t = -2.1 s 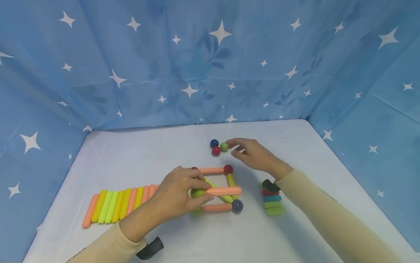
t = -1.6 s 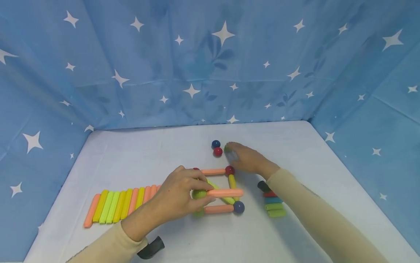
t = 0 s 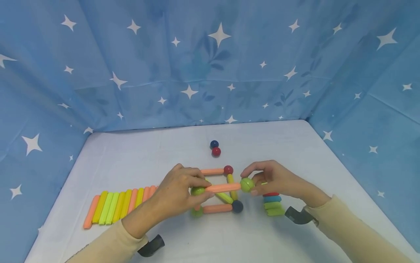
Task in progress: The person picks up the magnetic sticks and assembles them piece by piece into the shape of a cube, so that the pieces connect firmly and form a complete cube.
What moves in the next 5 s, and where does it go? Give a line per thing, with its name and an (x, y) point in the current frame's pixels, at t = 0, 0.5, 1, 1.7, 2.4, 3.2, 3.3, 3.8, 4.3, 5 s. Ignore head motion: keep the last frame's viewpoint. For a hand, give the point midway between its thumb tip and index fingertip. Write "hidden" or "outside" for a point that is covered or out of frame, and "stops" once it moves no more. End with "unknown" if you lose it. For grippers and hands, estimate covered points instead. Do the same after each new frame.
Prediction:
magnetic stick cube frame: (216, 191) (216, 191) (205, 181) stops
green magnetic ball: (247, 185) (246, 188) (231, 170) (227, 171) stops
long orange magnetic stick: hidden hidden hidden (156, 208) (160, 215) (195, 252) (200, 247) (228, 190) (225, 185) (226, 187)
left hand: (216, 193) (216, 193) (202, 177) (196, 177) (197, 178) (197, 177) (197, 176) (197, 177) stops
right hand: (250, 186) (242, 212) (231, 203) (173, 236) (169, 240) (202, 251) (205, 245) (230, 194) (228, 191) (261, 180)

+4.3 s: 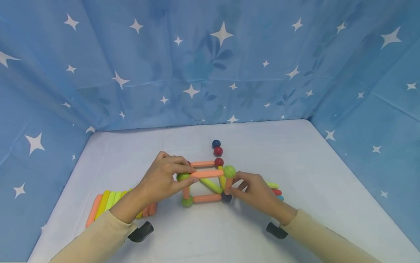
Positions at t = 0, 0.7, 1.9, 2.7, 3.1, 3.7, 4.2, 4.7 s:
short green magnetic stick: (273, 186) (273, 186) (206, 209) (198, 196) stops
long orange magnetic stick: (153, 209) (153, 209) (153, 209) (153, 209) (153, 209) (154, 205) (161, 219) (194, 233)
right hand: (230, 190) (263, 179) (212, 209) (214, 204) (180, 237) (161, 235) (174, 246) (199, 238)

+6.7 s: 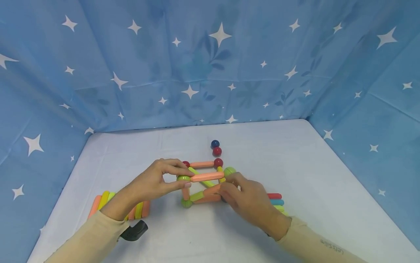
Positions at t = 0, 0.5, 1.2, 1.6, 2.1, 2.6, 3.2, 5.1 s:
green magnetic ball: (230, 172) (230, 173) (233, 176) (232, 176) (232, 177) (233, 187) (210, 188) (196, 183)
long orange magnetic stick: (228, 188) (228, 188) (228, 188) (228, 188) (227, 190) (227, 200) (205, 199) (193, 195)
short green magnetic stick: (197, 196) (197, 196) (197, 196) (197, 196) (196, 196) (199, 186) (196, 174) hidden
long orange magnetic stick: (213, 190) (214, 187) (214, 187) (214, 187) (214, 187) (215, 187) (202, 182) hidden
left hand: (196, 183) (196, 182) (198, 186) (195, 184) (193, 185) (199, 166) (204, 148) (144, 161)
right hand: (224, 192) (227, 177) (226, 181) (233, 184) (215, 187) (228, 197) (220, 204) (211, 198)

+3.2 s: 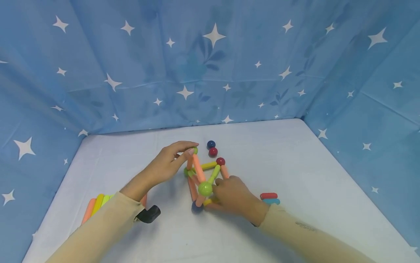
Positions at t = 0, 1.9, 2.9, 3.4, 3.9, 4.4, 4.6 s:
green magnetic ball: (205, 189) (192, 184) (192, 184) (192, 184) (192, 184) hidden hidden
long orange magnetic stick: (200, 200) (188, 196) stops
row of long magnetic sticks: (105, 201) (105, 201) (127, 220) (161, 237) stops
long orange magnetic stick: (144, 201) (144, 201) (155, 220) (188, 245) (192, 245) (191, 251) (191, 254)
long yellow magnetic stick: (132, 215) (132, 215) (149, 220) (182, 244) stops
left hand: (199, 149) (139, 163) (152, 198) (185, 217) (189, 177) (198, 187) (197, 186)
right hand: (216, 204) (206, 199) (215, 201) (214, 202) (203, 233) (198, 245) (201, 247)

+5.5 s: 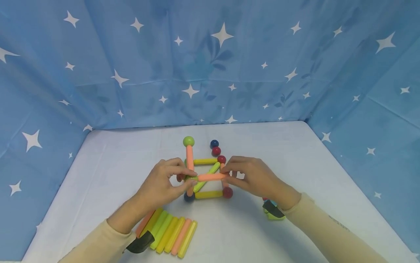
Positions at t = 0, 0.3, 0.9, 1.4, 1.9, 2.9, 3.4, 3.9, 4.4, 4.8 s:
red magnetic ball: (216, 151) (216, 151) (216, 151) (237, 157) (245, 168) (236, 173) stops
long yellow magnetic stick: (187, 240) (187, 240) (187, 240) (187, 240) (187, 240) (187, 240) (187, 240) (188, 245) (209, 252) (225, 204)
left hand: (200, 181) (204, 182) (201, 182) (203, 181) (204, 181) stops
right hand: (225, 179) (222, 179) (221, 152) (241, 154) (244, 170) (238, 174) (236, 208) (197, 252) (213, 251) (227, 210)

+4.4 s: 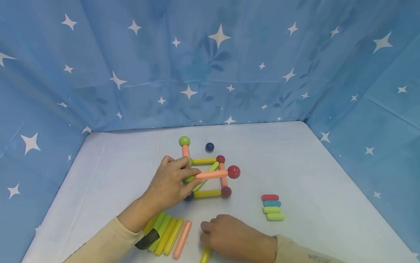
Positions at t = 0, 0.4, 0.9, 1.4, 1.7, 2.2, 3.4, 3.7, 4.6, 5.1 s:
long yellow magnetic stick: (207, 254) (223, 205) (229, 184) stops
short red magnetic stick: (270, 197) (270, 197) hidden hidden hidden hidden (262, 194) (251, 194) (198, 193) (196, 190)
left hand: (205, 180) (204, 180) (204, 180) (201, 179) (199, 180) (197, 179) stops
right hand: (212, 252) (225, 211) (230, 187) (229, 189) (228, 193) (234, 190) (263, 197) (250, 200) (203, 193) (204, 187)

